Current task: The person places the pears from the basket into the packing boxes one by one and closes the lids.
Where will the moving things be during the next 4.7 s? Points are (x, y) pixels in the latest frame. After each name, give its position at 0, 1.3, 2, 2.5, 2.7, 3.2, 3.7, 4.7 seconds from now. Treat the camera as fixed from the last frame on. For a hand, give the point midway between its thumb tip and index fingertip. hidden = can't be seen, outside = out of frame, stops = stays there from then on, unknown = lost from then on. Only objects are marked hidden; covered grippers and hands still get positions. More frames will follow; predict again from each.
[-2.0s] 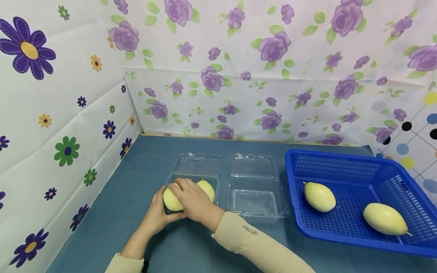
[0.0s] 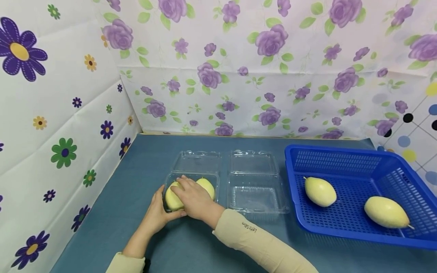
left hand: (173, 195) (169, 190) (166, 160) (166, 155) (169, 155) (174, 155) (175, 154) (169, 147)
right hand: (174, 197) (189, 170) (204, 160) (209, 160) (213, 160) (214, 157) (214, 157) (219, 154)

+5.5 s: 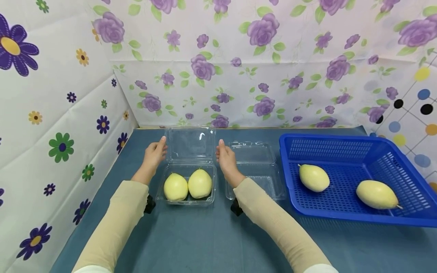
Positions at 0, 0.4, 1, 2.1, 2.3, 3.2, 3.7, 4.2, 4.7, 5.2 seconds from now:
left hand: (163, 140) (160, 140) (157, 142) (153, 146) (152, 149) (149, 169) (151, 176) (154, 182) (157, 185) (159, 190)
right hand: (216, 144) (215, 145) (214, 148) (213, 148) (213, 149) (212, 161) (211, 171) (211, 182) (207, 188) (206, 191)

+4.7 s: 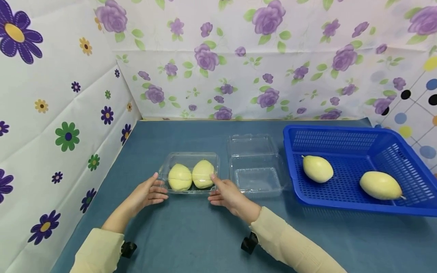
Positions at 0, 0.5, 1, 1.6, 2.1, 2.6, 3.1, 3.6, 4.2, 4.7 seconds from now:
pale yellow pear: (180, 177) (180, 177) (180, 177) (179, 178) (178, 176) (174, 174) (169, 170) stops
pale yellow pear: (203, 174) (203, 174) (203, 174) (204, 174) (201, 172) (197, 170) (191, 165) stops
clear plastic clamshell box: (191, 174) (191, 174) (190, 174) (191, 174) (188, 173) (184, 171) (179, 166) stops
left hand: (161, 176) (163, 181) (165, 184) (167, 186) (164, 184) (160, 181) (155, 177) stops
right hand: (211, 179) (210, 182) (208, 186) (208, 189) (206, 187) (201, 186) (196, 180) stops

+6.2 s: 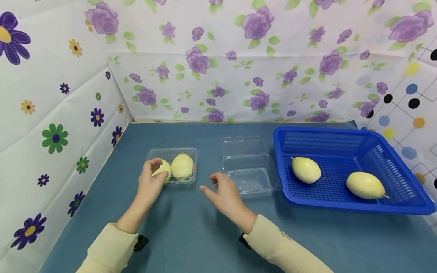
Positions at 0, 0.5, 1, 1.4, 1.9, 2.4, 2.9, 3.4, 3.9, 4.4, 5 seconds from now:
clear plastic clamshell box: (247, 165) (247, 165) (247, 165) (247, 165) (246, 167) (242, 164) (240, 162) (236, 159) stops
left hand: (162, 165) (188, 162) (206, 166) (215, 175) (221, 180) (222, 179) (219, 175) (217, 171) stops
right hand: (202, 183) (221, 181) (238, 178) (248, 180) (256, 178) (253, 178) (253, 176) (248, 174) stops

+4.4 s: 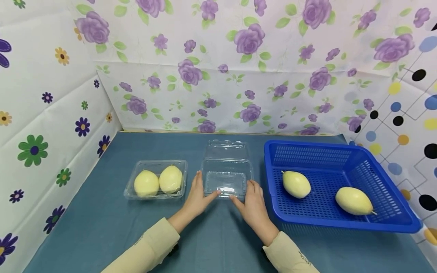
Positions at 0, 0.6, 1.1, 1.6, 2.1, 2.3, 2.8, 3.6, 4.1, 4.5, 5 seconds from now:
right hand: (237, 187) (236, 186) (250, 176) (273, 172) (284, 175) (286, 176) (292, 175) (291, 182) (290, 181) (289, 183) (289, 186)

